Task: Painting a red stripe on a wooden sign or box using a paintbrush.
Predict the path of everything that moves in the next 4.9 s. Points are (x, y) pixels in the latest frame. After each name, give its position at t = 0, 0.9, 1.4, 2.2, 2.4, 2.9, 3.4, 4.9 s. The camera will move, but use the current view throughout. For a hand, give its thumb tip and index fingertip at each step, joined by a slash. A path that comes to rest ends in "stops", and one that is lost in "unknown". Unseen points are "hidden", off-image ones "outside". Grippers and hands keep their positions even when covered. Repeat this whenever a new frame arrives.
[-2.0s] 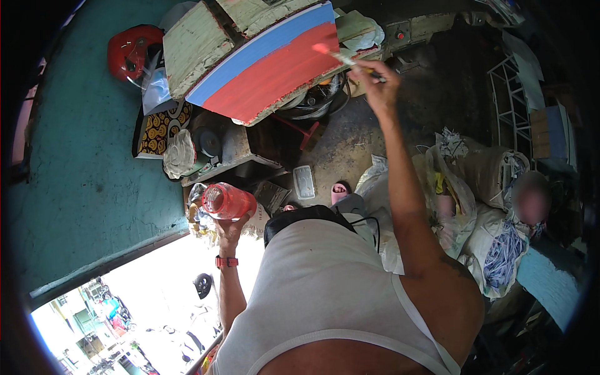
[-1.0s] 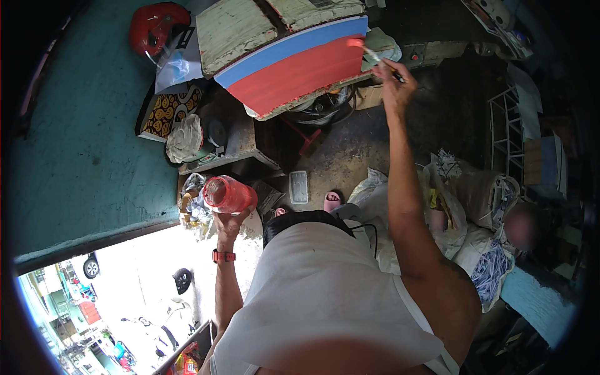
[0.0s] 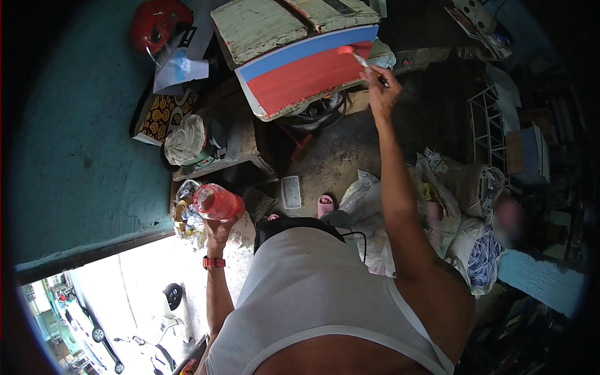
clear jar of red paint: (218, 203) (220, 189) (221, 189) (202, 195) (197, 197) (207, 194) (246, 172) (270, 153)
paintbrush with yellow and black handle: (365, 64) (278, 127) (260, 117) (244, 131) (313, 92) (223, 163) (319, 143) (280, 154)
left hand: (239, 218)/(218, 197) (214, 206)/(218, 178) (237, 205)/(222, 179) (219, 214)/(202, 186) (212, 214)/(196, 189) (221, 211)/(208, 183) (261, 190)/(242, 165) (275, 166)/(257, 138)
right hand: (371, 69)/(371, 65) (282, 134)/(283, 127) (258, 122)/(260, 118) (250, 137)/(250, 134) (312, 97)/(313, 94) (228, 170)/(229, 167) (324, 148)/(326, 140) (275, 157)/(282, 147)

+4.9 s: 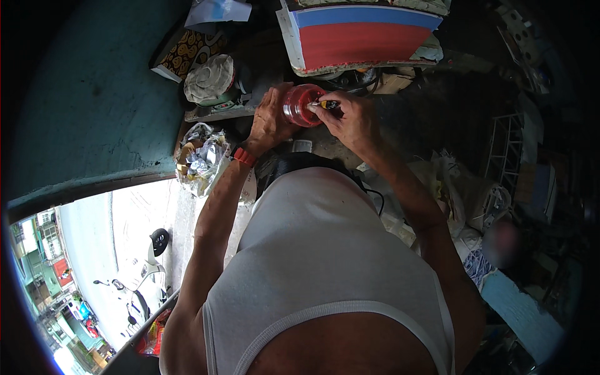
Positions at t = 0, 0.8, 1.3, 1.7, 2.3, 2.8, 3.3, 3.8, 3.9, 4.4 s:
clear jar of red paint: (303, 105) (321, 85) (351, 77) (361, 70) (350, 81) (339, 106) (345, 112) (344, 113) (344, 112) hidden
paintbrush with yellow and black handle: (319, 106) (362, 86) (402, 68) (394, 63) (419, 46) (442, 47) (447, 44) (441, 43) (450, 44) (449, 42)
left hand: (304, 120)/(294, 86) (320, 107)/(309, 70) (350, 97)/(342, 60) (364, 95)/(353, 55) (364, 104)/(352, 71) (350, 129)/(340, 98) (354, 136)/(348, 104) stops
right hand: (313, 108)/(322, 100) (372, 95)/(370, 85) (417, 63)/(414, 66) (421, 67)/(416, 66) (433, 55)/(429, 49) (451, 57)/(451, 53) (452, 51)/(450, 47) (443, 48)/(442, 43) (456, 50)/(454, 45) (455, 48)/(454, 44)

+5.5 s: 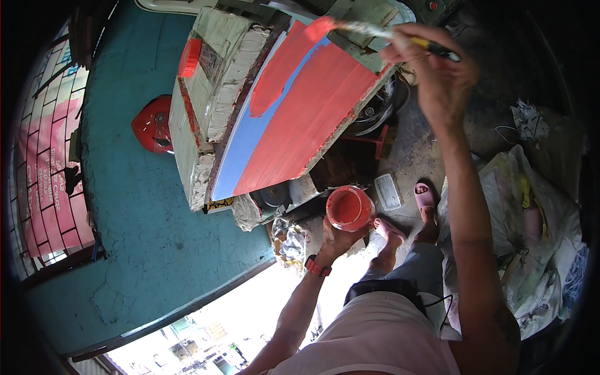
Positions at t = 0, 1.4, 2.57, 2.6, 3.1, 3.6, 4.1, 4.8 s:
clear jar of red paint: (350, 209) (345, 219) (316, 242) stops
paintbrush with yellow and black handle: (384, 35) (373, 55) (270, 179) (280, 175) (264, 182) (264, 188) (284, 158) (282, 155)
left hand: (374, 229)/(353, 196) (367, 238)/(344, 209) (334, 259)/(320, 234) (332, 260)/(318, 235) stops
right hand: (398, 44)/(392, 33) (388, 59)/(383, 47) (291, 185)/(277, 190) (296, 184)/(282, 191) (282, 194)/(267, 200) (279, 198)/(268, 202) (289, 165)/(294, 174) (288, 159)/(297, 173)

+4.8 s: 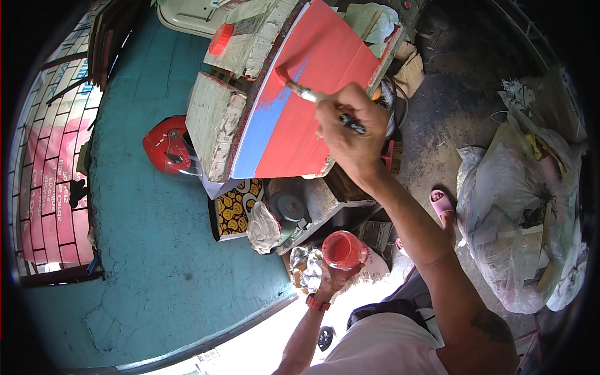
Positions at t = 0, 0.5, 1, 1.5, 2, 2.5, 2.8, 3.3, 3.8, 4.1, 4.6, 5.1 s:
clear jar of red paint: (344, 251) (345, 252) (344, 257) (342, 258) (341, 258) (336, 258) (333, 262) (336, 245) (347, 252) (352, 241) (351, 207) (342, 191)
paintbrush with yellow and black handle: (317, 97) (300, 121) (314, 118) (323, 108) (330, 95) (318, 96) (307, 207) (314, 307) (345, 272) (351, 257) (371, 190) (351, 171)
left hand: (363, 268)/(344, 240) (364, 270)/(348, 244) (363, 273)/(345, 247) (361, 275)/(342, 248) (360, 275)/(340, 248) (358, 274)/(334, 247) (352, 277)/(331, 252) (348, 257)/(317, 235) (356, 260)/(326, 237) (358, 252)/(329, 225) (362, 223)/(328, 198) (364, 206)/(328, 186)
right hand: (323, 102)/(333, 117) (303, 123)/(316, 136) (317, 123)/(324, 135) (327, 110)/(334, 125) (332, 102)/(338, 114) (323, 101)/(328, 113) (309, 209)/(316, 209) (321, 309)/(317, 307) (341, 275)/(346, 269) (348, 262)/(354, 254) (379, 162)/(387, 171) (368, 154)/(361, 151)

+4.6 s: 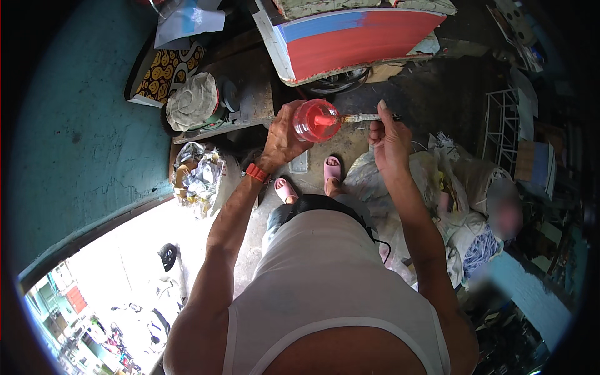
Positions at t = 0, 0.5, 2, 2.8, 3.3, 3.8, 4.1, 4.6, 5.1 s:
clear jar of red paint: (317, 121) (315, 105) (242, 156) (223, 170) (223, 170) (219, 170) (216, 171) (222, 174) (221, 174)
paintbrush with yellow and black handle: (357, 118) (361, 97) (385, 56) (321, 53) (380, 60) (361, 60) (359, 63) (362, 45) (299, 58)
left hand: (315, 139)/(304, 103) (326, 127)/(305, 94) (260, 179)/(243, 144) (240, 190)/(225, 161) (242, 192)/(223, 158) (238, 190)/(222, 159) (234, 192)/(219, 159) (239, 195)/(224, 163) (238, 195)/(224, 165)
right hand: (382, 106)/(379, 115) (386, 97)/(378, 91) (378, 60)/(385, 59) (313, 61)/(324, 58) (383, 70)/(379, 70) (363, 71)/(359, 70) (365, 72)/(361, 73) (365, 45)/(359, 52) (293, 58)/(296, 68)

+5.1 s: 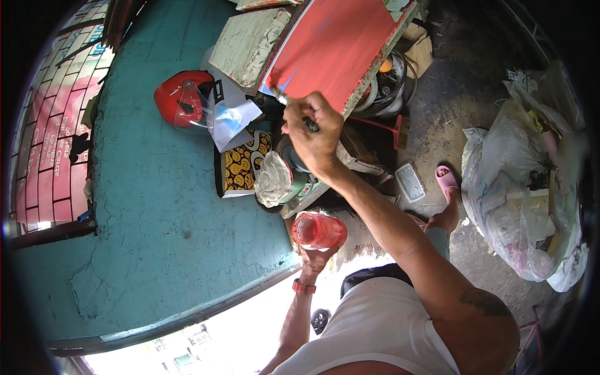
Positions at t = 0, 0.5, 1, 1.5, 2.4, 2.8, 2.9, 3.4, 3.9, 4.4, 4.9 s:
clear jar of red paint: (319, 231) (319, 235) (320, 235) (322, 235) (315, 232) (313, 233) (315, 232) (315, 232) (317, 228) (324, 223) (358, 200)
paintbrush with yellow and black handle: (291, 104) (324, 73) (320, 76) (328, 67) (329, 79) (303, 112) (323, 77) (326, 82) (334, 79) (341, 79) outside
left hand: (341, 244)/(318, 221) (342, 248)/(319, 226) (343, 248)/(321, 226) (346, 249)/(323, 224) (339, 245)/(318, 223) (337, 246)/(313, 222) (338, 244)/(315, 222) (337, 244)/(315, 221) (341, 242)/(318, 216) (335, 232)/(322, 212) (388, 210)/(359, 190)
right hand: (288, 107)/(295, 113) (328, 75)/(330, 78) (321, 79)/(326, 84) (331, 69)/(332, 75) (334, 80)/(334, 85) (307, 116)/(310, 120) (327, 80)/(329, 85) (329, 84)/(331, 88) (339, 82)/(340, 88) (349, 87)/(347, 81) (402, 5)/outside

